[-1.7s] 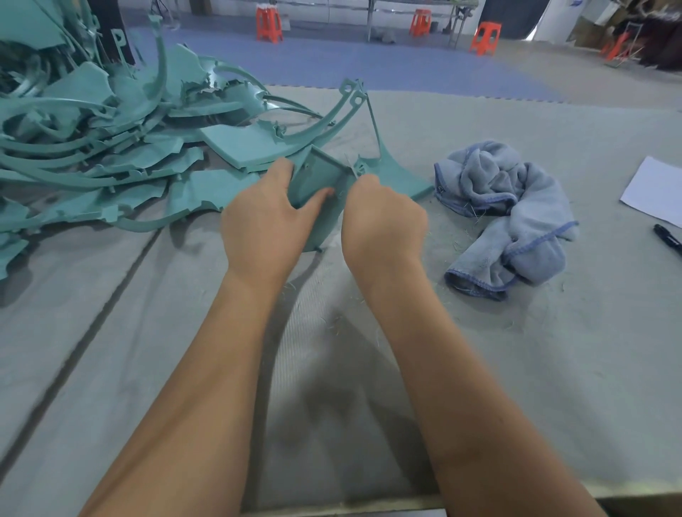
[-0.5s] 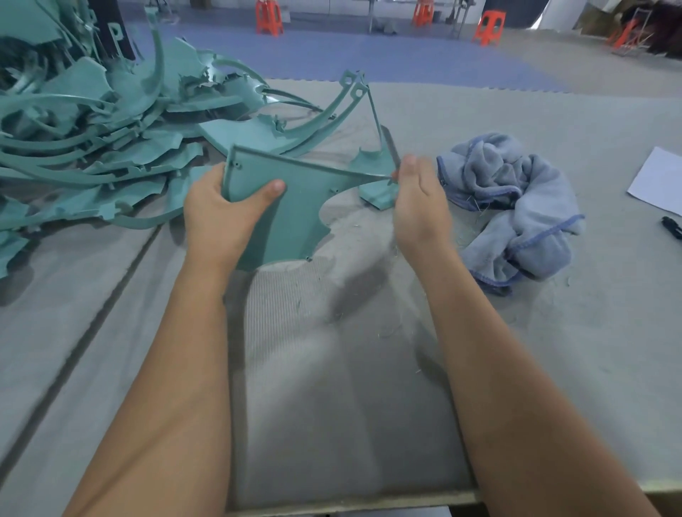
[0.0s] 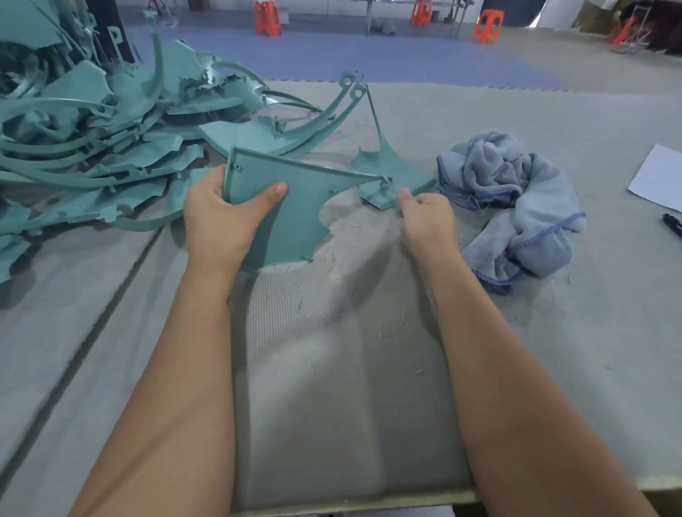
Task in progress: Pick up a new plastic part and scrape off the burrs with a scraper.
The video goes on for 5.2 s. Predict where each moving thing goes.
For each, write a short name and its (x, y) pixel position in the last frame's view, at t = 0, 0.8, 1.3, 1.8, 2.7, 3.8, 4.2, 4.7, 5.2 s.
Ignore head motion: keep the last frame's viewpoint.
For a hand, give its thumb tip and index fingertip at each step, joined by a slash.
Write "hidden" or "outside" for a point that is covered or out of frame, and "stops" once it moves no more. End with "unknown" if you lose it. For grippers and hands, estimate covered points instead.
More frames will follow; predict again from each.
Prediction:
teal plastic part: (286, 205) (288, 204) (264, 170) (357, 197) (303, 182) (301, 158) (295, 170) (297, 170) (300, 168)
yellow-handled scraper: hidden hidden (403, 173) (402, 189) (346, 196) (317, 233) (360, 200) (340, 213) (322, 231)
left hand: (283, 183)/(266, 170) (288, 183)/(268, 171) (260, 163)/(243, 158) (365, 235)/(357, 198) (302, 205)/(295, 181) (290, 195)/(290, 173) (285, 198)/(284, 172) (287, 201)/(285, 176) (291, 200)/(292, 176)
right hand: (403, 187)/(413, 216) (368, 171)/(376, 196) (405, 176)/(400, 209) (370, 200)/(363, 195) (342, 191)/(352, 219) (320, 215)/(324, 243) (356, 193)/(348, 216) (343, 199)/(342, 226) (323, 213)/(329, 241)

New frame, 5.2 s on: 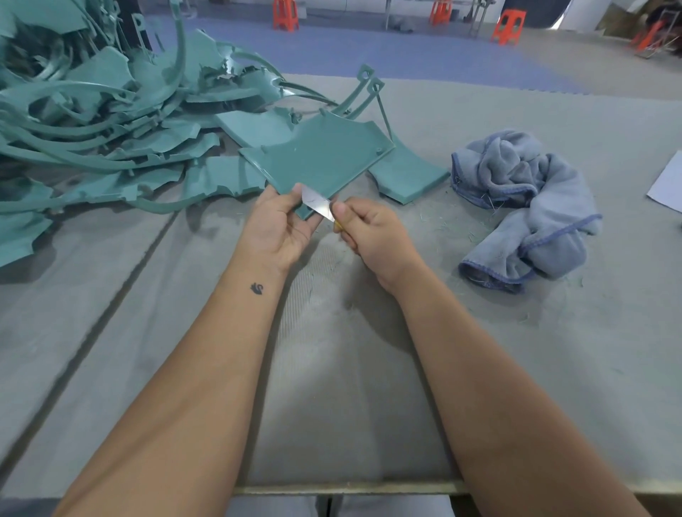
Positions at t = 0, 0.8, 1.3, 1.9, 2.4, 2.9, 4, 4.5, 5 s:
teal plastic part: (315, 158) (311, 162) (307, 156) (306, 165) (303, 163) (306, 162) (295, 150) (298, 157) (299, 155)
yellow-handled scraper: (335, 221) (352, 203) (340, 215) (366, 197) (368, 196) (374, 194) (399, 193) (388, 194) (357, 202)
left hand: (305, 190)/(307, 166) (298, 193)/(300, 170) (295, 189)/(296, 165) (299, 191)/(299, 164) (297, 189)/(295, 159) (298, 190)/(297, 161) (281, 185)/(278, 159) (288, 179)/(282, 156) (289, 178)/(282, 156)
right hand: (336, 204)/(341, 231) (354, 194)/(355, 221) (346, 194)/(347, 221) (371, 182)/(366, 209) (375, 181)/(369, 204) (381, 178)/(374, 201) (411, 179)/(397, 191) (391, 178)/(382, 190) (362, 196)/(361, 207)

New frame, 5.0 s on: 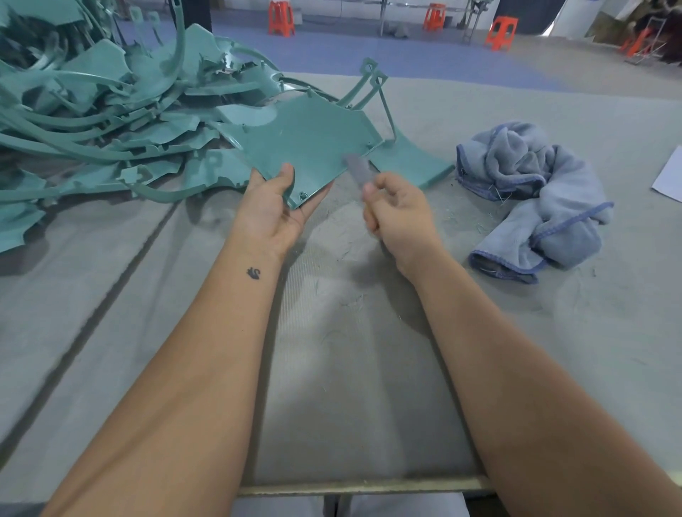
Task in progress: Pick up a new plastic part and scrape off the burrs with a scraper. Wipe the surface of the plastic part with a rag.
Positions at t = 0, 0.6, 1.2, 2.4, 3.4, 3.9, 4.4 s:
teal plastic part: (304, 144) (313, 152) (307, 156) (339, 165) (343, 183) (344, 195) (313, 175)
yellow-handled scraper: (368, 187) (381, 183) (368, 186) (412, 220) stops
blue-gray rag: (536, 198) (536, 198) (536, 198) (564, 197) (537, 201) (528, 206) (485, 209)
left hand: (293, 168)/(286, 145) (298, 176)/(296, 154) (292, 179)/(293, 163) (312, 174)/(311, 153) (317, 185)/(319, 171) (322, 178)/(329, 168) (303, 169)/(325, 173)
right hand: (368, 185)/(369, 196) (381, 176)/(377, 188) (366, 187)/(368, 200) (487, 180)/(492, 157) (444, 162)/(439, 167) (459, 164)/(460, 172) (311, 200)/(313, 188)

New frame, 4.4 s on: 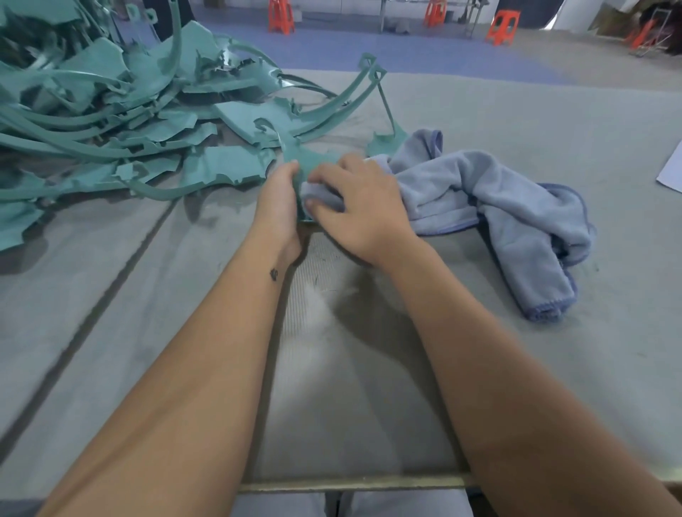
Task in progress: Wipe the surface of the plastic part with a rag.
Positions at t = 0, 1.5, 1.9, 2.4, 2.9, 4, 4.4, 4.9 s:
teal plastic part: (311, 171) (319, 181) (329, 188) (321, 184) (323, 167) (325, 152) (328, 165) (324, 169)
blue-gray rag: (485, 203) (486, 206) (498, 208) (493, 209) (516, 205) (504, 205) (504, 202) (496, 202)
left hand: (301, 165)/(323, 169) (290, 162)/(306, 161) (289, 163)/(305, 157) (287, 166)/(298, 154) (286, 146)/(295, 129) (303, 145)/(316, 140) (311, 148)/(329, 149) (304, 149)/(324, 151)
right hand: (309, 196)/(311, 184) (327, 202)/(333, 206) (377, 202)/(367, 205) (355, 206)/(361, 205) (459, 115)/(461, 115) (435, 123)/(418, 142) (359, 148)/(369, 123) (347, 169)/(361, 147)

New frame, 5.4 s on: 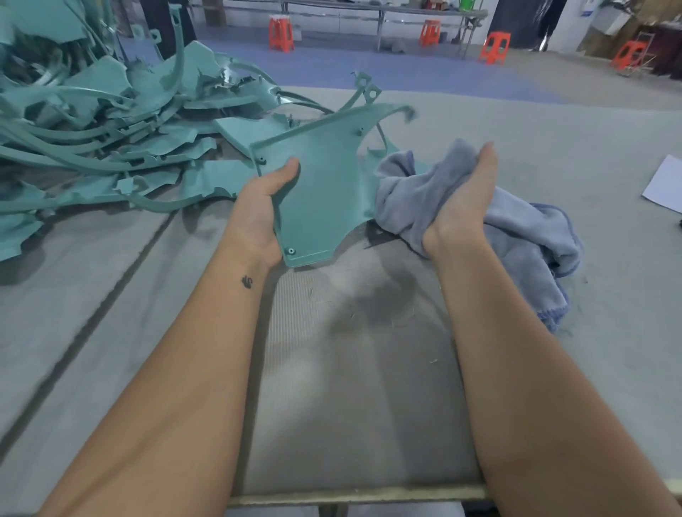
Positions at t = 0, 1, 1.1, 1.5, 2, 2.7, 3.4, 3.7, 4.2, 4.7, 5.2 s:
teal plastic part: (318, 187) (324, 207) (332, 208) (312, 196) (321, 203) (326, 210) (303, 205) (295, 141) (337, 208) (339, 195) (311, 197)
blue-gray rag: (496, 224) (486, 226) (488, 227) (498, 232) (493, 225) (490, 226) (486, 224) (478, 220) (481, 220) (487, 226) (483, 219)
left hand: (300, 166)/(318, 166) (283, 147)/(330, 150) (287, 145)/(331, 150) (281, 155)/(295, 159) (291, 162)/(305, 162) (296, 169)/(308, 169) (273, 161)/(299, 163) (296, 146)/(303, 112) (318, 167)/(325, 148) (301, 195)/(306, 159) (290, 195)/(286, 160)
right hand: (474, 155)/(433, 171) (351, 166)/(343, 164) (369, 168)/(362, 167) (472, 154)/(481, 159) (375, 161)/(368, 150) (385, 157)/(385, 157) (449, 168)/(438, 178) (434, 148)/(430, 157) (357, 185)/(379, 167) (400, 160)/(400, 162) (378, 159)/(412, 108)

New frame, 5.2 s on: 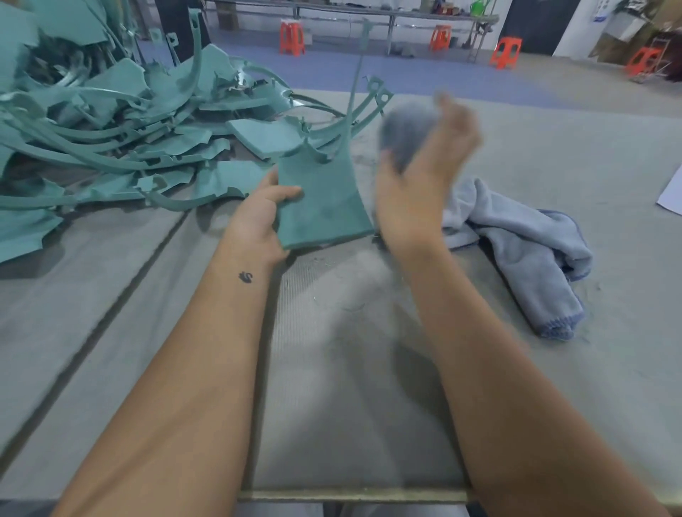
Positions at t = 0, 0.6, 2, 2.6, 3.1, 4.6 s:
teal plastic part: (322, 197) (328, 201) (305, 173) (303, 176) (306, 176) (329, 174)
blue-gray rag: (496, 222) (488, 223) (471, 224) (475, 224) (472, 227) (489, 234)
left hand: (302, 194)/(298, 160) (310, 175)/(318, 157) (256, 156)/(311, 166) (286, 166)/(292, 152) (286, 169)/(295, 157) (328, 193)/(330, 183)
right hand: (391, 160)/(426, 110) (384, 174)/(385, 167) (313, 205)/(295, 203) (333, 196)/(332, 191) (355, 173)/(361, 169) (406, 150)/(409, 159)

